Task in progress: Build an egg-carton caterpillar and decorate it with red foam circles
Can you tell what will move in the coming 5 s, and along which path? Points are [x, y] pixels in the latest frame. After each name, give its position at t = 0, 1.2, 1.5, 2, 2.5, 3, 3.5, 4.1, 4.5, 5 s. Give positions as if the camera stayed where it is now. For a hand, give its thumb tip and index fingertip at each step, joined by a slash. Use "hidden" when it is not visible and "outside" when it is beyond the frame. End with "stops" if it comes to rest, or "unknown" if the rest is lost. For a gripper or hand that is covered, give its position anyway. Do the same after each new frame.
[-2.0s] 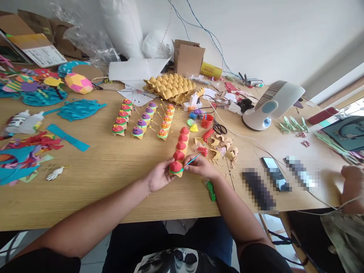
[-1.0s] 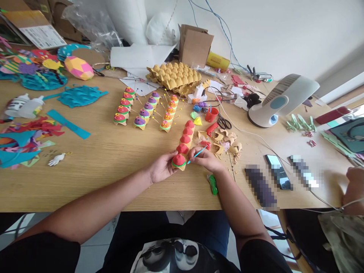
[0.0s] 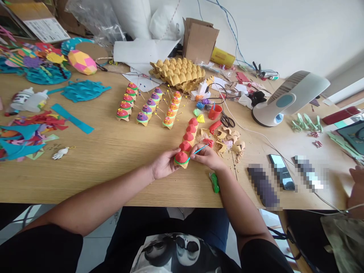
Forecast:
right hand: [190, 157]/[193, 156] [187, 163]/[192, 160] [190, 163]/[196, 160] [189, 164]/[192, 160] [189, 165]/[192, 160] [190, 164]/[195, 159] [190, 164]/[194, 159] [188, 165]/[192, 162] stops

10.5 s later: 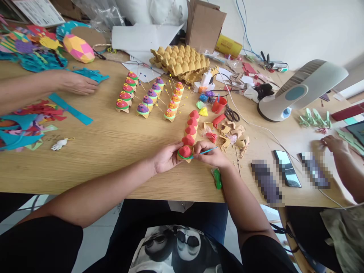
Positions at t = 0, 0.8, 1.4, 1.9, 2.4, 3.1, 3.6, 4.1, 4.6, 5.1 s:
thin blue sculpting tool: [202, 152] [204, 150] [204, 150] [205, 151] [205, 156] [202, 157] [205, 157] [205, 158] [203, 160] [208, 156]

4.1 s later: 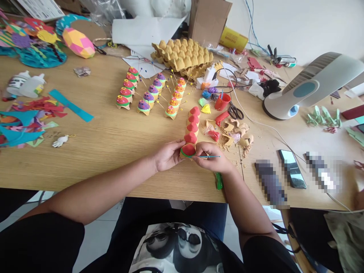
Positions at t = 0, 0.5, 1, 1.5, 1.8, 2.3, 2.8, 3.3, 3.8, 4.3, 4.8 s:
thin blue sculpting tool: [207, 157] [204, 159] [210, 155] [205, 157] [205, 157] [203, 160] [202, 162] [221, 138] [221, 140] [219, 133] [213, 134]
left hand: [185, 142]/[189, 142] [185, 143]/[189, 141] [186, 142]/[190, 141] [185, 143]/[189, 141] [185, 143]/[189, 142] [185, 143]/[189, 141] [185, 143]/[190, 141] [186, 142]/[189, 140] [185, 141]/[190, 141] [186, 142]/[191, 139] [182, 138]/[185, 134]
right hand: [192, 158]/[199, 160] [190, 158]/[198, 160] [194, 156]/[202, 158] [192, 157]/[199, 160] [192, 157]/[199, 160] [190, 159]/[198, 161] [190, 159]/[196, 162] [214, 128]/[208, 135] [210, 133]/[211, 136] [209, 132]/[209, 134] [207, 135]/[211, 133]

